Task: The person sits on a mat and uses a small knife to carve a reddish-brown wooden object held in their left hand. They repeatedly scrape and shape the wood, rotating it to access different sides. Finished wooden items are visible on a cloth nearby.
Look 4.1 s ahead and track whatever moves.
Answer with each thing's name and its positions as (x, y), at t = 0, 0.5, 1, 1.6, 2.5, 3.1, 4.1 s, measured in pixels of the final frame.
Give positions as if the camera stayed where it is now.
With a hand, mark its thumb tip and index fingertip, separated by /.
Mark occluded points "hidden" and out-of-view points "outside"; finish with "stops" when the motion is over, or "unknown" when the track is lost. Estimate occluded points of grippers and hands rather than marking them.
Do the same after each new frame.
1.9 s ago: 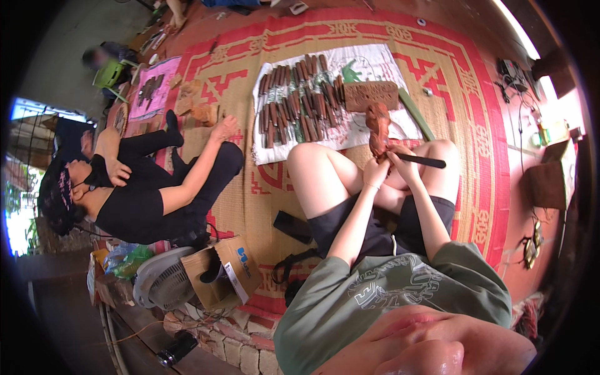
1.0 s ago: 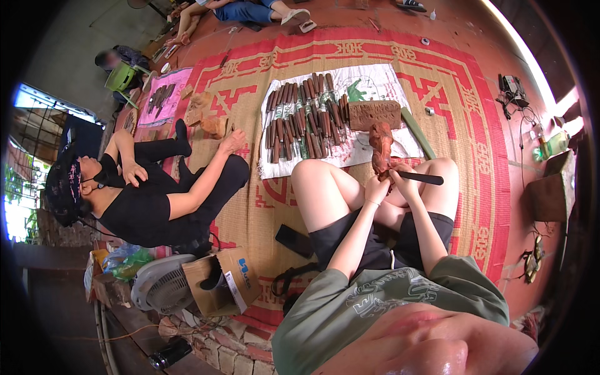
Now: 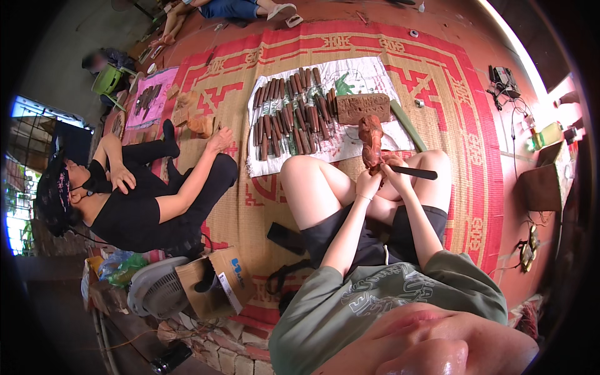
reddish-brown wooden figurine: (371, 142) (370, 143) (370, 144) (366, 147) (377, 149) (384, 154) (384, 153)
dark flat carving knife: (412, 172) (415, 167) (422, 157) (424, 159) (426, 160) stops
left hand: (382, 170)/(381, 176) (380, 170)/(378, 175) (380, 170)/(378, 178) (358, 161)/(372, 166) (372, 166)/(376, 167) (385, 176)/(384, 177) (382, 175)/(381, 177)
right hand: (385, 164)/(386, 164) (387, 163)/(389, 166) (397, 160)/(398, 161) (398, 162)/(398, 164) (402, 160)/(402, 165) (409, 156)/(408, 161) (403, 157)/(403, 155)

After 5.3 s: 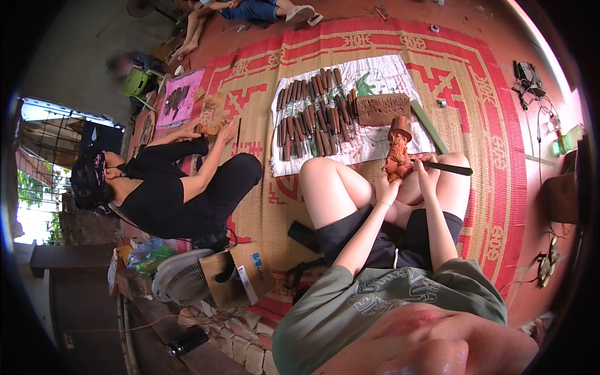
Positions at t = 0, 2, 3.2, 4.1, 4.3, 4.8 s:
dark flat carving knife: (444, 168) (425, 178) (428, 178) (422, 182) stops
right hand: (418, 158)/(421, 160) (402, 172)/(407, 173) (403, 173)/(407, 175) (401, 169)/(405, 170) stops

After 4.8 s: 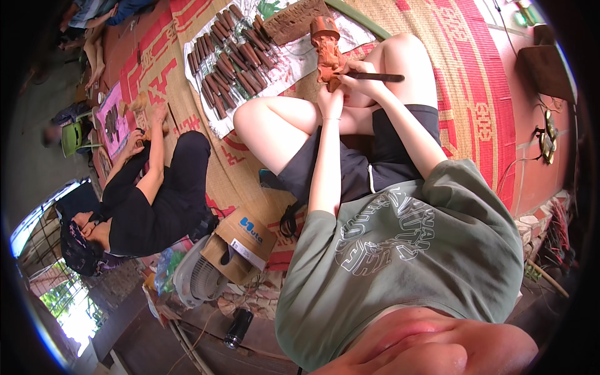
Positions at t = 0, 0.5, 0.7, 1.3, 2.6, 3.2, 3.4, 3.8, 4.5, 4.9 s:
dark flat carving knife: (373, 77) (370, 78) (373, 75) (364, 64) (364, 60) (357, 65) (359, 61) (359, 66) (359, 57) (367, 61)
right hand: (341, 77)/(343, 72) (340, 77)/(341, 73) (343, 76)/(342, 72) (332, 71)/(338, 69) (331, 68)/(335, 68) (329, 68)/(332, 69) (330, 68)/(333, 66) (330, 74)/(332, 71) (330, 67)/(333, 67) (333, 67)/(336, 67)

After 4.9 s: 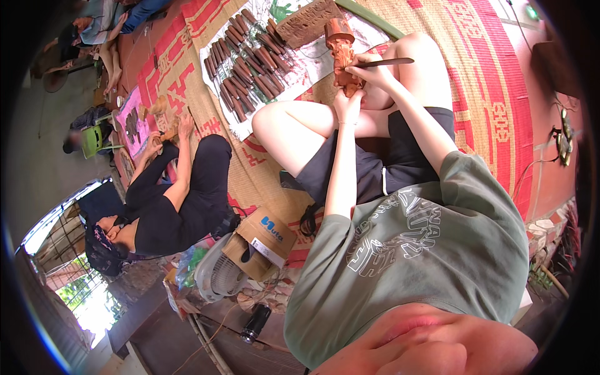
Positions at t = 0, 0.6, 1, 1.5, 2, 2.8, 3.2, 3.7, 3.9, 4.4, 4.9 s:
dark flat carving knife: (382, 63) (377, 64) (377, 74) (376, 73) (376, 70) (376, 64) (390, 58) (374, 56) (374, 57) (375, 58) (379, 59)
right hand: (349, 69)/(352, 70) (348, 71)/(349, 70) (349, 77)/(349, 74) (347, 74)/(348, 71) (347, 76)/(349, 73) (346, 73)/(349, 72) (352, 62)/(356, 64) (346, 68)/(349, 70) (350, 55)/(355, 58) (346, 69)/(355, 70) (347, 69)/(352, 69)

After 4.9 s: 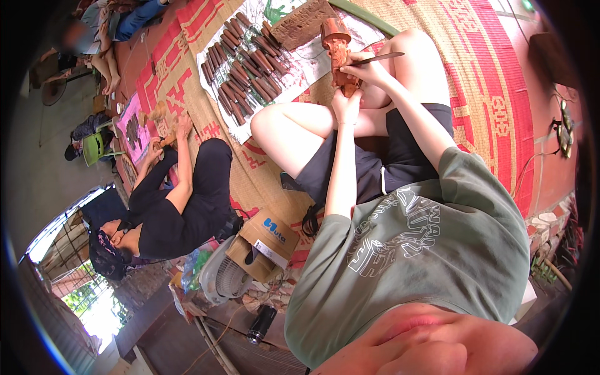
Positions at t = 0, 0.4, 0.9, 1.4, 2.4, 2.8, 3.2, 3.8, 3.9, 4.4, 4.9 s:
reddish-brown wooden figurine: (339, 56) (341, 56) (341, 56) (341, 56) (340, 56) (342, 54) (341, 54) (335, 52) (327, 58) (329, 63) (334, 62)
dark flat carving knife: (375, 58) (381, 54) (380, 53) (377, 55) (376, 63) (375, 62) (372, 73) (400, 79) (396, 80) (405, 86) (401, 81)
left hand: (360, 90)/(354, 91) (360, 90)/(354, 91) (360, 90)/(354, 91) (360, 90)/(354, 90) (360, 89)/(356, 91) (361, 87)/(355, 90) (362, 86)/(354, 90) (349, 74)/(353, 78) (340, 72)/(348, 76) (337, 68)/(351, 66) (353, 73)/(365, 74)
right hand: (343, 68)/(348, 69) (345, 62)/(351, 65) (346, 62)/(352, 64) (344, 68)/(349, 68) (348, 63)/(352, 62) (348, 69)/(353, 67) (354, 67)/(358, 66) (373, 69)/(378, 69) (369, 71)/(373, 71) (375, 73)/(378, 73) (371, 70)/(375, 72)

